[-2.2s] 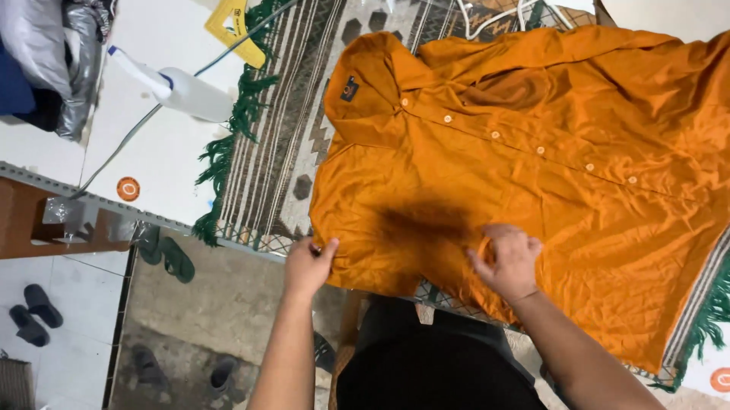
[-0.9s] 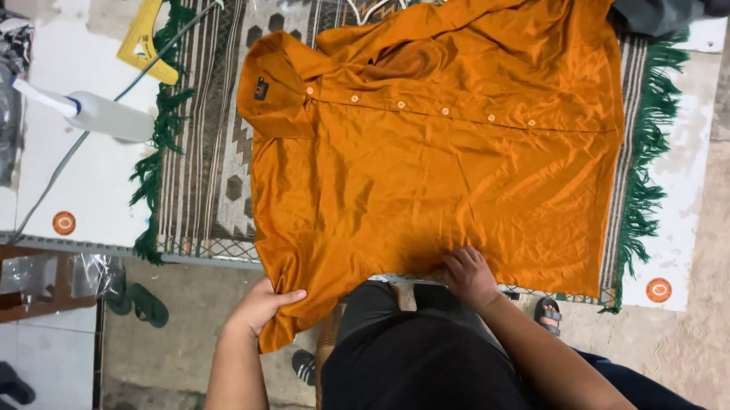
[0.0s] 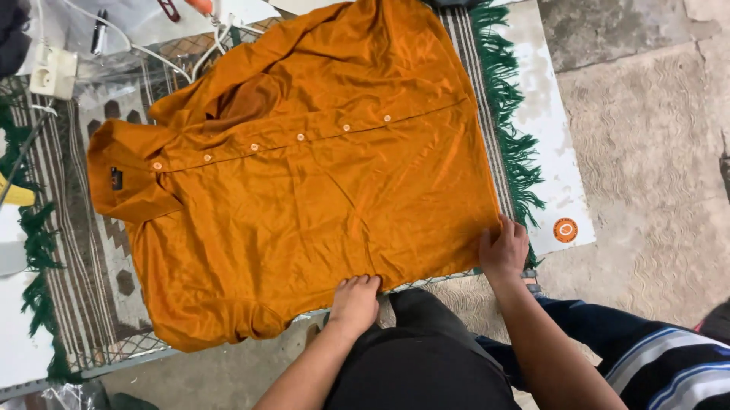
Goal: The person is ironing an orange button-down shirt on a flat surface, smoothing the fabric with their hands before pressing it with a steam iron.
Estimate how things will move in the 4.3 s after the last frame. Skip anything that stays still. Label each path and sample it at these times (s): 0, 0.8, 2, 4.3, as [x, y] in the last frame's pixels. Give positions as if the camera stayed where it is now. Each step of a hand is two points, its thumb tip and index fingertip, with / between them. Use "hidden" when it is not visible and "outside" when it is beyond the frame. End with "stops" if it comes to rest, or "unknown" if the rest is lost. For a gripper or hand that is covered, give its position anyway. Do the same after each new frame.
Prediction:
orange button-down shirt: [306, 171] [307, 173] [320, 173] [328, 177]
white and orange iron: [202, 6] [202, 6] hidden outside
left hand: [373, 297]/[376, 286] [359, 256]/[341, 232] [305, 242]/[284, 219] [250, 239]/[230, 232]
right hand: [485, 231]/[500, 217] [486, 177]/[492, 175] [421, 186]/[422, 157] outside

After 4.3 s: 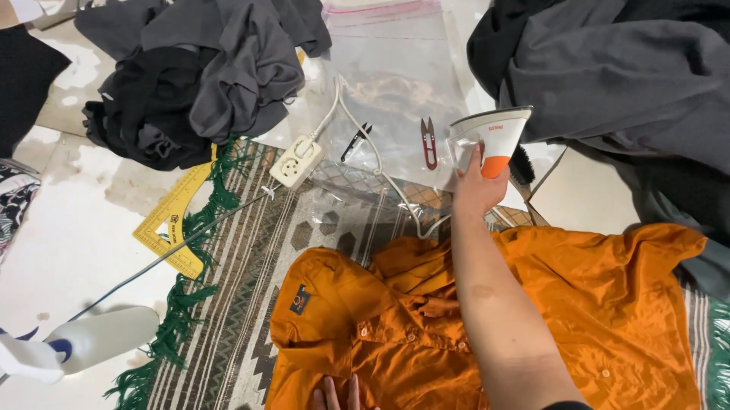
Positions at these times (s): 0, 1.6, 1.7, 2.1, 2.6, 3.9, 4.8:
white and orange iron: [490, 142] hidden hidden outside outside outside outside
left hand: [374, 399]/[352, 373] outside/[357, 375] outside/[356, 380] outside outside outside outside

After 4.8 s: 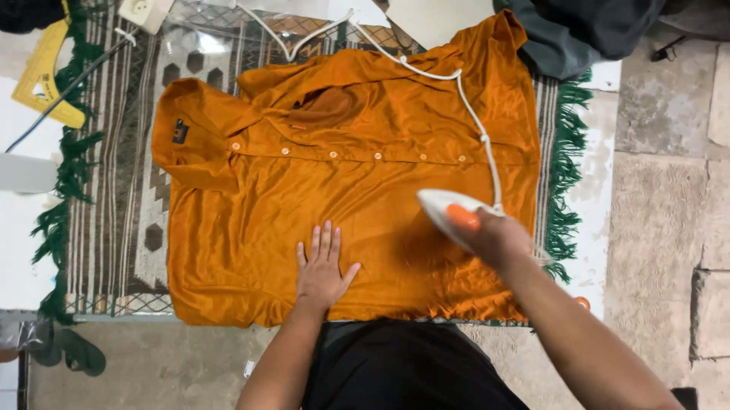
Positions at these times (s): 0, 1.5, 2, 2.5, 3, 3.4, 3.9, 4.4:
white and orange iron: [468, 223] [414, 258] [546, 280] [448, 261] [538, 283] [487, 267] [567, 250] [501, 252]
left hand: [358, 266]/[338, 230] [355, 328]/[313, 279] [354, 309]/[321, 282] [391, 324]/[368, 300] [393, 324]/[370, 299] [417, 308]/[394, 284] [423, 309]/[395, 284] [444, 314]/[386, 282]
right hand: [450, 230]/[484, 222] [414, 300]/[421, 270] [544, 315]/[553, 288] [448, 297]/[454, 271] [530, 318]/[545, 292] [478, 309]/[490, 283] [543, 264]/[560, 250] [486, 262]/[505, 251]

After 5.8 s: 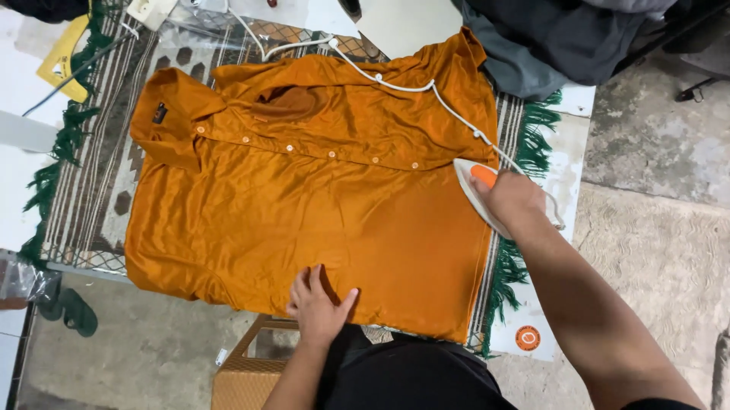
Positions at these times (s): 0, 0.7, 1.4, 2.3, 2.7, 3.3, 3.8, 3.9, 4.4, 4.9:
white and orange iron: [490, 194] [477, 194] [460, 258] [489, 299] [509, 313] [408, 230] [348, 230] [363, 219] [418, 204] [407, 202]
left hand: [357, 291]/[317, 264] [350, 303]/[294, 254] [365, 322]/[338, 280] [401, 346]/[412, 334] [348, 320]/[350, 308] [268, 282]/[266, 268] [297, 297]/[263, 245] [290, 273]/[260, 237] [249, 185]/[233, 158] [263, 187]/[258, 158]
right hand: [467, 178]/[496, 190] [465, 171]/[493, 181] [442, 263]/[468, 257] [476, 329]/[489, 311] [495, 337]/[509, 314] [412, 243]/[420, 225] [347, 236]/[356, 224] [365, 219]/[373, 211] [412, 203]/[430, 196] [405, 205]/[424, 202]

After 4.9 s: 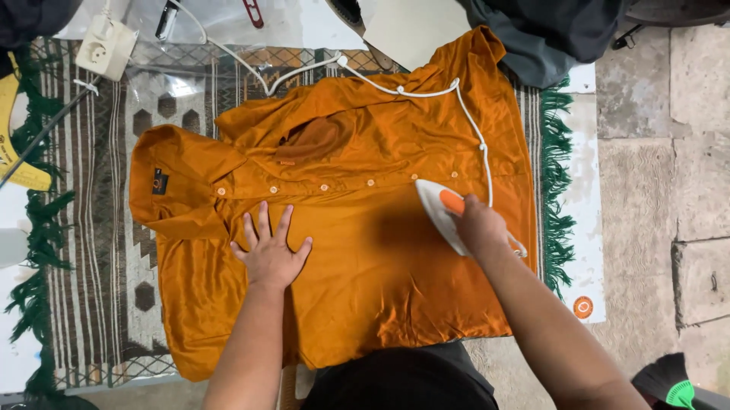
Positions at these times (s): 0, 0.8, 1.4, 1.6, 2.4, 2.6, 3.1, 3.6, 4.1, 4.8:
orange button-down shirt: [342, 214] [342, 214] [342, 214] [342, 214] [342, 214] [342, 214] [342, 214] [342, 214] [347, 221] [335, 229]
white and orange iron: [452, 214] [354, 213] [358, 288] [401, 293] [448, 307] [481, 318] [421, 242] [418, 303] [300, 219] [275, 262]
left hand: [308, 239]/[290, 208] [238, 257]/[207, 228] [215, 248]/[200, 227] [218, 247]/[200, 227] [293, 321]/[269, 300] [313, 329]/[285, 306] [402, 381]/[388, 350] [228, 365]/[202, 383] [211, 368]/[213, 370] [179, 378]/[199, 374]
right hand: [451, 218]/[469, 211] [363, 208]/[362, 204] [359, 299]/[352, 297] [411, 314]/[394, 305] [453, 325]/[447, 316] [482, 336]/[474, 321] [412, 249]/[420, 229] [412, 309]/[414, 283] [285, 224]/[304, 199] [258, 273]/[285, 247]

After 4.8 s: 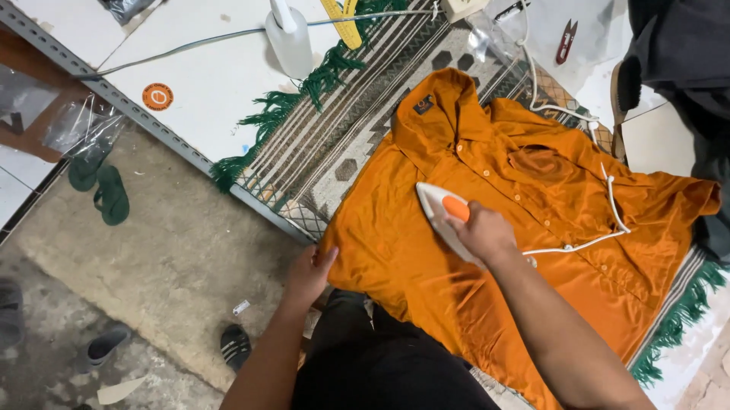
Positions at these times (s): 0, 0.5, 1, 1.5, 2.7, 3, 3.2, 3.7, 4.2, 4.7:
white and orange iron: [456, 221] [413, 242] [410, 215] [440, 193] [483, 208] [447, 227] [468, 200] [414, 218] [399, 242] [402, 213]
left hand: [337, 245]/[326, 253] [337, 235]/[328, 237] [321, 229]/[322, 238] [316, 230]/[316, 236] [359, 226]/[363, 208] [350, 205]/[355, 200] [346, 195]/[349, 190] [347, 194]/[345, 189] [346, 192]/[342, 186] [335, 220]/[326, 223]
right hand: [444, 219]/[467, 217] [398, 250]/[418, 240] [402, 216]/[424, 209] [430, 191]/[454, 191] [474, 196]/[497, 203] [444, 224]/[463, 222] [457, 194]/[478, 199] [402, 222]/[423, 222] [387, 249]/[406, 240] [391, 221]/[414, 218]

